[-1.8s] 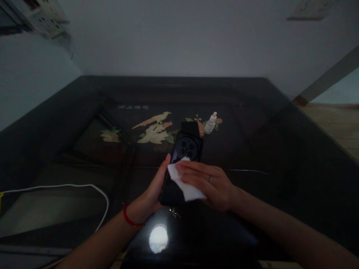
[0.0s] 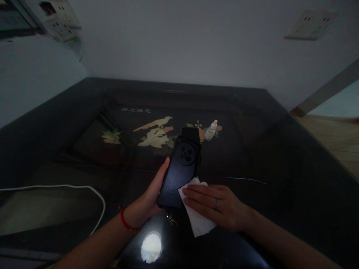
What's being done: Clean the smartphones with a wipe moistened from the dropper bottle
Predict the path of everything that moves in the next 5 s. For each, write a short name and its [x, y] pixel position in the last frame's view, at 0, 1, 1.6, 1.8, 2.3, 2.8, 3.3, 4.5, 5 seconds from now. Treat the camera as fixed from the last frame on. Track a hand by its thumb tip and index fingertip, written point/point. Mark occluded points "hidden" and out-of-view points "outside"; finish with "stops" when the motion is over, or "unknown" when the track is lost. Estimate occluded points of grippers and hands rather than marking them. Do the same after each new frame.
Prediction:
black phone case with charm: [179, 173] [179, 181] [180, 180] [180, 180] [182, 178] [180, 176] [180, 177] [181, 179] hidden
white folded wipe: [197, 207] [198, 163] [207, 166] [199, 160] [209, 172] [195, 173] [196, 161] [200, 160] [203, 159]
left hand: [170, 162]/[193, 171] [171, 164]/[196, 179] [174, 164]/[196, 177] [173, 164]/[197, 180] [175, 165]/[195, 175] [172, 165]/[192, 172] [170, 165]/[194, 178] [172, 165]/[196, 176] unknown
right hand: [201, 207]/[187, 201] [198, 170]/[188, 159] [209, 175]/[196, 166] [200, 168]/[190, 160] [207, 180]/[197, 164] [195, 180]/[183, 167] [199, 166]/[189, 158] [196, 172]/[187, 162] [199, 172]/[188, 163]

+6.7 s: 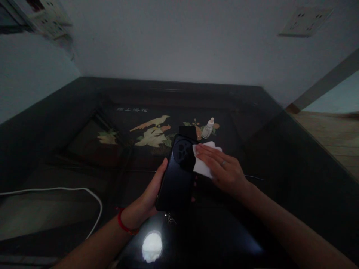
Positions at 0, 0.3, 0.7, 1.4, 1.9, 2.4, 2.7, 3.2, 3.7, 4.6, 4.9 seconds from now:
white folded wipe: [206, 159] [207, 161] [201, 174] [190, 175] [200, 159] [194, 219] [205, 209] [220, 160] [208, 144] [192, 143] [188, 147]
left hand: [167, 161]/[191, 172] [168, 161]/[191, 170] [168, 162]/[190, 170] [168, 161]/[187, 163] [167, 161]/[190, 173] [165, 160]/[181, 161] [182, 169]/[180, 159] [162, 156]/[185, 156] [169, 162]/[191, 166] [174, 163]/[186, 159] [175, 164]/[186, 159]
right hand: [203, 172]/[194, 161] [204, 173]/[194, 164] [203, 175]/[194, 166] [193, 182]/[183, 173] [198, 168]/[188, 158] [201, 221]/[181, 206] [211, 229]/[192, 201] [217, 162]/[208, 155] [204, 145]/[199, 139] [197, 144]/[185, 133] [193, 149]/[181, 140]

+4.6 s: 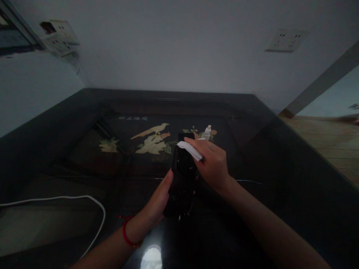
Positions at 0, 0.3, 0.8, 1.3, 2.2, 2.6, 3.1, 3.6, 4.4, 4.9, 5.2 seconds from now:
black phone case with charm: [182, 180] [181, 181] hidden hidden [173, 175] [171, 175] [177, 174] [176, 176] [174, 176] [179, 181] [178, 180]
white folded wipe: [191, 149] [187, 152] [185, 155] [180, 169] [203, 173] [196, 179] [169, 212] [186, 175] [194, 210] [208, 157] [192, 156]
right hand: [195, 149]/[184, 139] [192, 155]/[180, 147] [189, 162]/[177, 151] [181, 182]/[170, 173] [204, 183]/[193, 172] [202, 184]/[189, 174] [176, 209]/[162, 201] [185, 201]/[171, 190] [203, 211]/[187, 202] [207, 171]/[198, 155] [194, 169]/[184, 156]

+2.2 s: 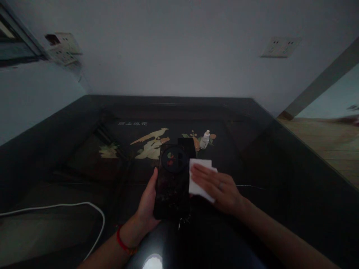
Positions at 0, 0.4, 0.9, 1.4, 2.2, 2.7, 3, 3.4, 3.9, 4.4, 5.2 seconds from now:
black phone case with charm: [172, 181] [170, 181] [176, 180] [175, 182] [174, 182] [178, 188] [177, 186] [176, 185] [179, 188] [176, 183] [179, 179]
white folded wipe: [203, 179] [195, 186] [168, 221] [186, 181] [193, 218] [207, 163] [191, 162] [202, 197] [174, 178] [204, 159] [172, 223]
left hand: [161, 170]/[183, 168] [163, 170]/[185, 169] [166, 172]/[185, 180] [165, 171]/[182, 175] [166, 170]/[188, 172] [169, 172]/[192, 176] unknown
right hand: [203, 189]/[192, 178] [202, 190]/[188, 180] [175, 218]/[161, 209] [185, 208]/[170, 197] [203, 219]/[187, 209] [206, 177]/[196, 161] [193, 175]/[183, 162] [209, 200]/[194, 189] [177, 187]/[167, 177] [204, 173]/[195, 158] [177, 223]/[164, 214]

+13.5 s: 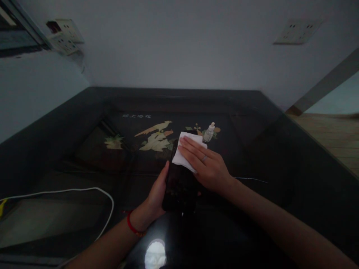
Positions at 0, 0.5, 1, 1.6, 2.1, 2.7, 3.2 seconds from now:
black phone case with charm: [182, 176] [179, 173] [178, 171] [177, 169] [160, 160] [163, 146] [165, 147]
white folded wipe: [188, 151] [206, 158] [193, 150] [205, 174] [229, 162] [231, 164] [216, 155]
left hand: [170, 161]/[181, 159] [169, 160]/[189, 160] unknown
right hand: [188, 165]/[178, 152] [202, 172]/[192, 158] [190, 167]/[179, 156] [208, 179]/[198, 167] [230, 171]/[223, 158] [231, 172]/[223, 160] [222, 146]/[211, 146]

